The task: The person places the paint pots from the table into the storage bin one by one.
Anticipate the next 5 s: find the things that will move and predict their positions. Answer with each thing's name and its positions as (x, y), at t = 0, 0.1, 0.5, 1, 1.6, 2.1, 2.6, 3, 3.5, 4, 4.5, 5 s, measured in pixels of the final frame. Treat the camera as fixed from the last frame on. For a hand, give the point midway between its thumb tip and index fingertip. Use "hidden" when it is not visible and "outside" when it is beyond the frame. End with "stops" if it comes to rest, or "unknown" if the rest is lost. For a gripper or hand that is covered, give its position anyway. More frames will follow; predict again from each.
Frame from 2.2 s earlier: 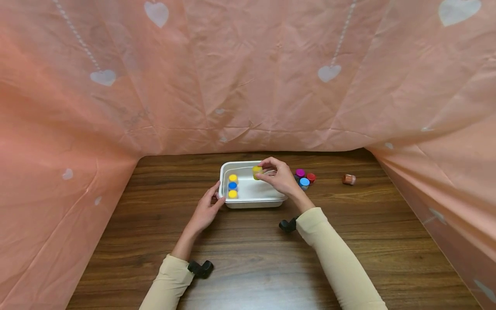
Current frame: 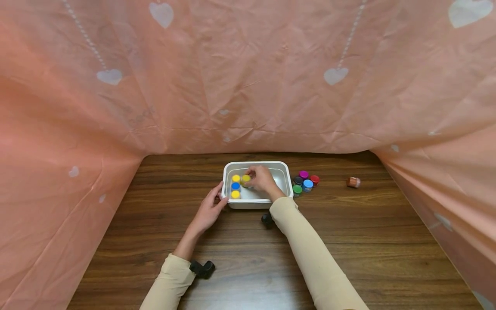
green paint pot: (298, 190) (298, 190) (298, 190) (298, 190) (298, 190) (298, 190) (298, 190) (298, 190) (298, 194) (300, 193) (303, 188) (303, 180)
right hand: (249, 181) (249, 181) (249, 180) (250, 179) (259, 174) (293, 174) (303, 182) (302, 188) (300, 194) (301, 194) (306, 188) (309, 179)

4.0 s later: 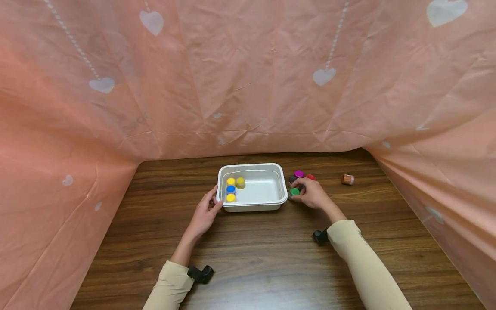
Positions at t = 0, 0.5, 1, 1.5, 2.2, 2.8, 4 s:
green paint pot: (295, 193) (297, 187) (297, 179) (296, 175) (296, 175) (286, 175) (251, 178)
right hand: (296, 194) (300, 187) (303, 179) (300, 173) (296, 173) (287, 173) (253, 176)

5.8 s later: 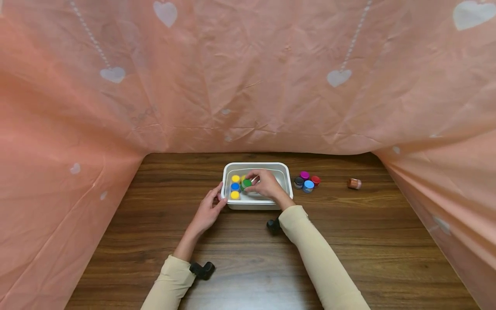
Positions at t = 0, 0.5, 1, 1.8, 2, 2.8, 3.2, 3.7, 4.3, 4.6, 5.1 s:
right hand: (249, 185) (249, 187) (249, 189) (248, 189) (249, 189) (249, 188) (254, 184) (274, 179) (304, 176) (313, 181) (317, 182)

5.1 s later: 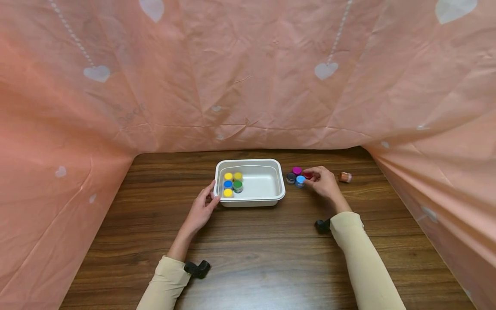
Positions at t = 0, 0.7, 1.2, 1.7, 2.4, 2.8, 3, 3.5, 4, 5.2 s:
red paint pot: (308, 176) (310, 178) (313, 175) (312, 165) (305, 161) (300, 160) (296, 159) (284, 161) (271, 167) (249, 179)
right hand: (309, 177) (312, 177) (316, 174) (317, 164) (308, 161) (301, 158) (296, 158) (283, 161) (269, 167) (251, 179)

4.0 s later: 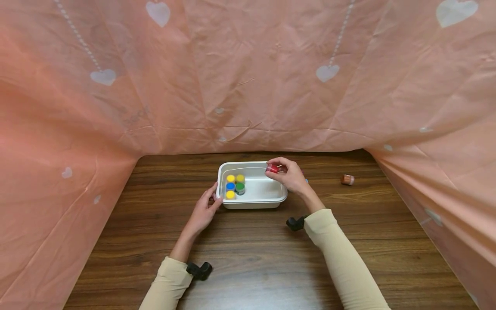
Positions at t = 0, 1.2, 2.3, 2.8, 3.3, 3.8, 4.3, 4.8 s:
red paint pot: (273, 169) (251, 181) (243, 193) stops
right hand: (271, 169) (253, 181) (246, 194) (245, 197) (245, 198) (245, 196) (256, 183) (281, 170)

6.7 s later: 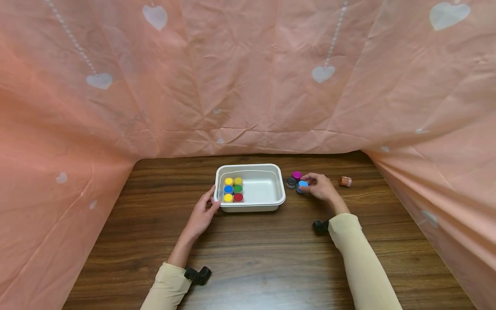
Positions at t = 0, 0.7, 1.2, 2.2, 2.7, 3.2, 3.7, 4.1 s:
light blue paint pot: (303, 186) (302, 177) (296, 171) (282, 166) (277, 165) (267, 167) (259, 169) (256, 172)
right hand: (305, 183) (304, 175) (299, 169) (284, 167) (277, 164) (269, 167) (261, 169) (256, 171)

